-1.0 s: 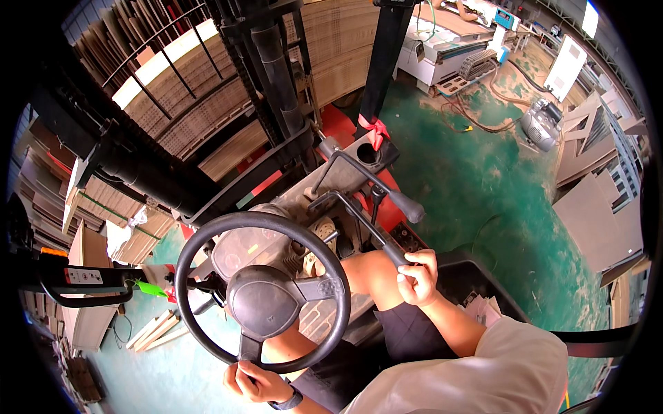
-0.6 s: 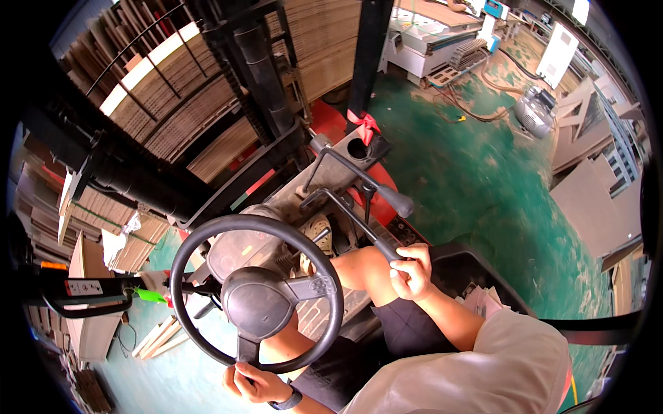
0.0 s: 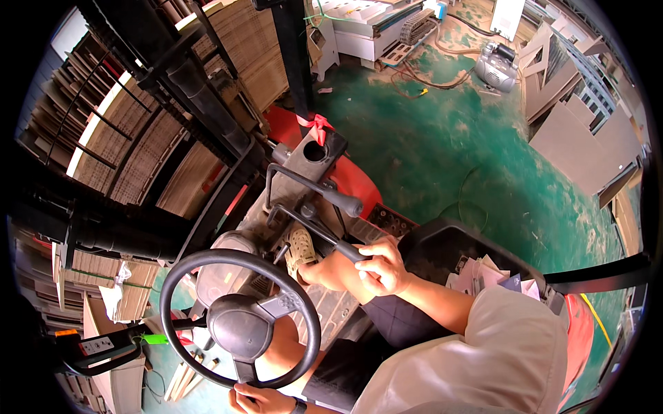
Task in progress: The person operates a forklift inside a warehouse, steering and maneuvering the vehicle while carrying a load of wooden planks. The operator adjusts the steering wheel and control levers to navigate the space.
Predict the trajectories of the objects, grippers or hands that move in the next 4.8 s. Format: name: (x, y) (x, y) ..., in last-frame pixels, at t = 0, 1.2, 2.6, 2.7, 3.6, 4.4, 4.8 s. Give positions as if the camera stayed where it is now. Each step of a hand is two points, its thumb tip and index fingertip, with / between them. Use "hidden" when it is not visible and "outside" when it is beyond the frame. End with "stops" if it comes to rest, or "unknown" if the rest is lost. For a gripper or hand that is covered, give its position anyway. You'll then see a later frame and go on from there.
black steering wheel: (240, 319) (250, 313) stops
left hand: (234, 385)/(239, 384) (249, 380)/(257, 381) (249, 388)/(256, 386) (249, 388)/(256, 386) (249, 388)/(255, 386) (250, 386)/(258, 385) (253, 383)/(261, 383)

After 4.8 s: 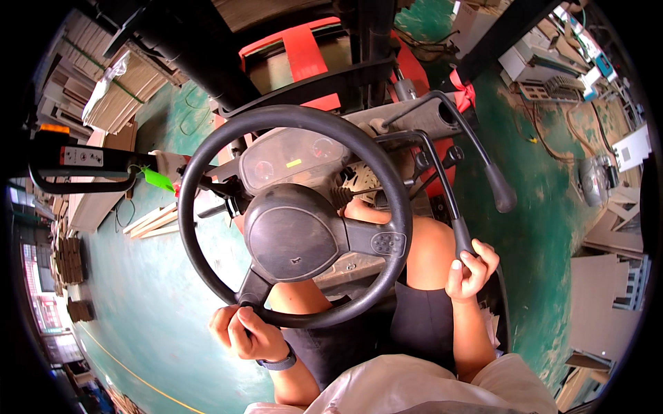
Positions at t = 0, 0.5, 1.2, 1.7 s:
black control lever: (451, 201) (451, 196) (450, 194) (454, 180)
left hand: (236, 308)/(246, 312) (245, 303)/(253, 311) (250, 301)/(256, 308) (255, 296)/(258, 304)
right hand: (457, 261)/(463, 253) (458, 258)/(464, 251) (456, 252)/(463, 246) (464, 232)/(469, 228)

